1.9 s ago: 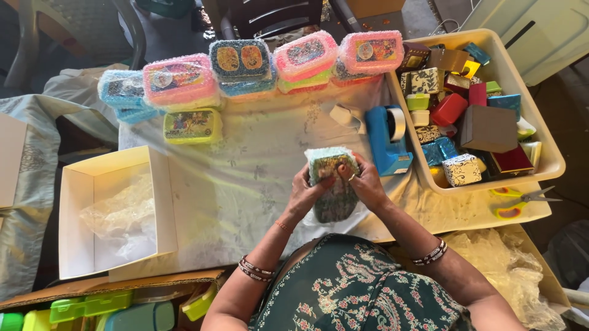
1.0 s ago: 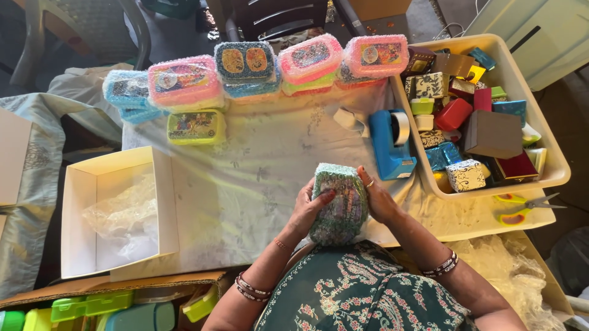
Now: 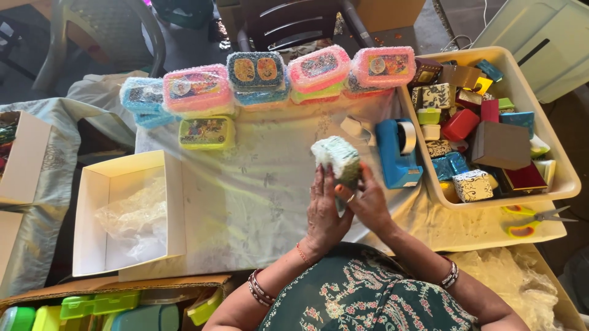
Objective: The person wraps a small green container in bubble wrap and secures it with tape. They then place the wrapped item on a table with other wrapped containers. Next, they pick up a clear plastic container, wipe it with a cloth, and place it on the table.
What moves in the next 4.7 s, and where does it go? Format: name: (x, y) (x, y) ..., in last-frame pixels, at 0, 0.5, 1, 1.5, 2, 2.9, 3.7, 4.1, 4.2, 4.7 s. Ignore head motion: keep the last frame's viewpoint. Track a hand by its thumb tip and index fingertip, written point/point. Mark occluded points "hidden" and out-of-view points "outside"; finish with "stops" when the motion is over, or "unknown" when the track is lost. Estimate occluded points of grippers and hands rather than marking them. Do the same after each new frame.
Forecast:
green container in bubble wrap: (338, 170) (342, 190) (336, 205) (334, 205) (333, 201) (321, 204) stops
strip of clear tape: hidden hidden hidden hidden hidden (403, 148) (404, 178) (412, 173) (407, 178) (407, 181)
left hand: (347, 197)/(325, 164) (329, 175)/(321, 164) (333, 197)/(326, 179) (335, 200)/(321, 179) (334, 202)/(318, 177) (320, 204)/(307, 182) stops
right hand: (339, 189)/(348, 163) (354, 182)/(351, 167) (346, 192)/(348, 170) (345, 206)/(342, 187) (357, 203)/(355, 192) (411, 153)/(407, 157) (407, 181)/(406, 192) (417, 177)/(415, 186) (413, 180)/(411, 190) (405, 176)/(403, 188)

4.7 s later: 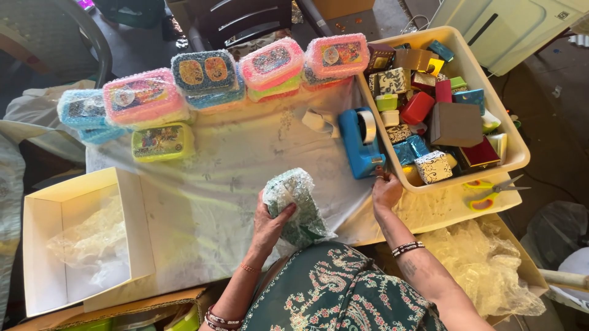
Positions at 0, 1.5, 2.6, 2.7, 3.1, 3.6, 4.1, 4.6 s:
strip of clear tape: (378, 170) (355, 189) (305, 195) (306, 195) (306, 202) (316, 199) (318, 206) (320, 206)
left hand: (293, 206)/(278, 186) (299, 209)/(282, 186) (299, 209)/(280, 187) (300, 209)/(280, 187) (300, 210)/(280, 188) (301, 212)/(283, 189) (304, 212)/(283, 188) (296, 208)/(276, 187)
right hand: (376, 165)/(376, 178) (366, 176)/(361, 185) (304, 198)/(307, 211) (305, 198)/(307, 210) (304, 206)/(309, 212) (323, 197)/(319, 211) (323, 216)/(320, 213) (321, 213)/(323, 213)

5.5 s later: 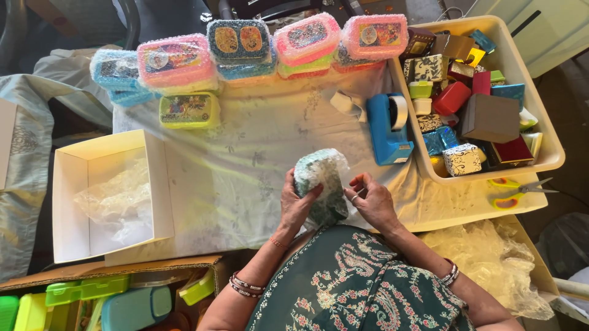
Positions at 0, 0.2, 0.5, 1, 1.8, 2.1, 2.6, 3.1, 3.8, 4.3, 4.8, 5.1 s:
green container in bubble wrap: (323, 185) (320, 182) (324, 182) (298, 160) (336, 156) (338, 163) (332, 162) (329, 165) (330, 161) stops
left hand: (322, 186)/(305, 165) (317, 182)/(302, 163) (321, 184)/(306, 162) (281, 163)/(276, 151) (300, 175)/(293, 159) (321, 183)/(311, 168) (322, 178)/(309, 150) (311, 175)/(309, 154) (322, 169)/(319, 149) (327, 174)/(329, 156) (323, 175)/(330, 160) (326, 174)/(332, 165)
right hand: (346, 190)/(352, 186) (353, 184)/(354, 177) (334, 181)/(343, 156) (350, 177)/(341, 174) (371, 167)/(358, 152) (374, 160)/(358, 149) (347, 180)/(345, 153) (339, 176)/(339, 148) (346, 170)/(344, 158) (350, 160)/(351, 157) (342, 172)/(350, 166) (344, 172)/(349, 164)

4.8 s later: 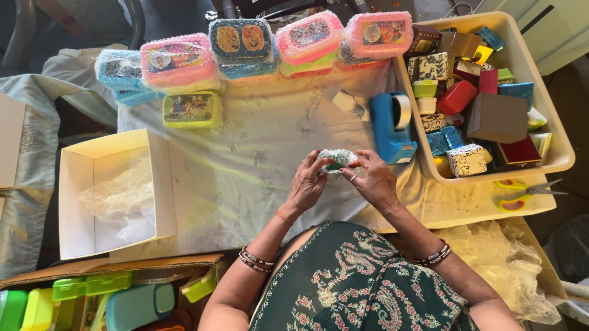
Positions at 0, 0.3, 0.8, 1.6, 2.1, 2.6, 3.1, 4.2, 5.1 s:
green container in bubble wrap: (337, 162) (335, 161) (340, 163) (342, 165) (342, 164) (343, 166) (331, 173) (316, 178) (328, 188)
left hand: (324, 175)/(330, 160) (327, 174)/(333, 165) (334, 169)/(336, 150) (341, 170)/(339, 153) (337, 167)/(336, 147) (329, 167)/(332, 147) (319, 153)/(318, 139) (315, 177)/(297, 159) (330, 196)/(323, 164)
right hand: (343, 172)/(351, 166) (345, 172)/(350, 164) (340, 175)/(356, 178) (350, 174)/(346, 178) (356, 182)/(353, 186) (363, 176)/(373, 153) (339, 165)/(341, 151) (326, 173)/(320, 158) (347, 183)/(346, 171)

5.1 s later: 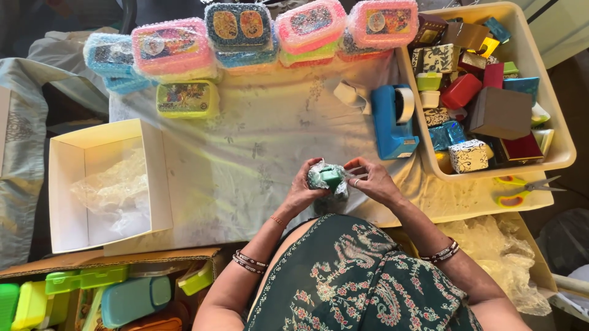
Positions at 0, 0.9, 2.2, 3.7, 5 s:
green container in bubble wrap: (328, 183) (334, 182) (333, 183) (334, 189) (325, 154)
left hand: (330, 191)/(323, 159) (338, 190)/(328, 159) (330, 175)/(328, 168) (332, 178)/(333, 174) (325, 150)/(323, 138)
right hand: (348, 179)/(347, 167) (355, 155)/(351, 156) (343, 165)/(346, 163) (337, 171)/(342, 173) (333, 149)/(328, 140)

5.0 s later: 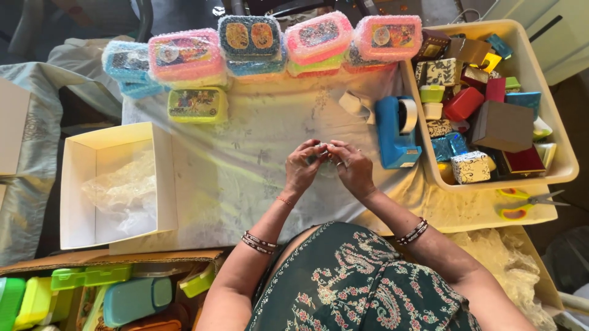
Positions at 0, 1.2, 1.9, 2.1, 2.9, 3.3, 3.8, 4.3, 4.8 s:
green container in bubble wrap: (325, 160) (326, 163) (319, 151) (319, 150) (321, 155) (317, 152) (311, 139) (289, 134) (304, 154)
left hand: (325, 156)/(324, 144) (326, 162)/(316, 152) (316, 152)/(310, 144) (318, 150)/(317, 131) (323, 166)/(317, 135) (319, 167)/(303, 130) (297, 140)/(296, 132) (284, 142)/(276, 133) (320, 173)/(325, 157)
right hand: (333, 155)/(328, 146) (341, 182)/(330, 163) (333, 165)/(325, 153) (333, 165)/(323, 152) (347, 168)/(348, 153) (339, 161)/(341, 143) (354, 164)/(357, 155) (350, 172)/(349, 170) (338, 159)/(329, 162)

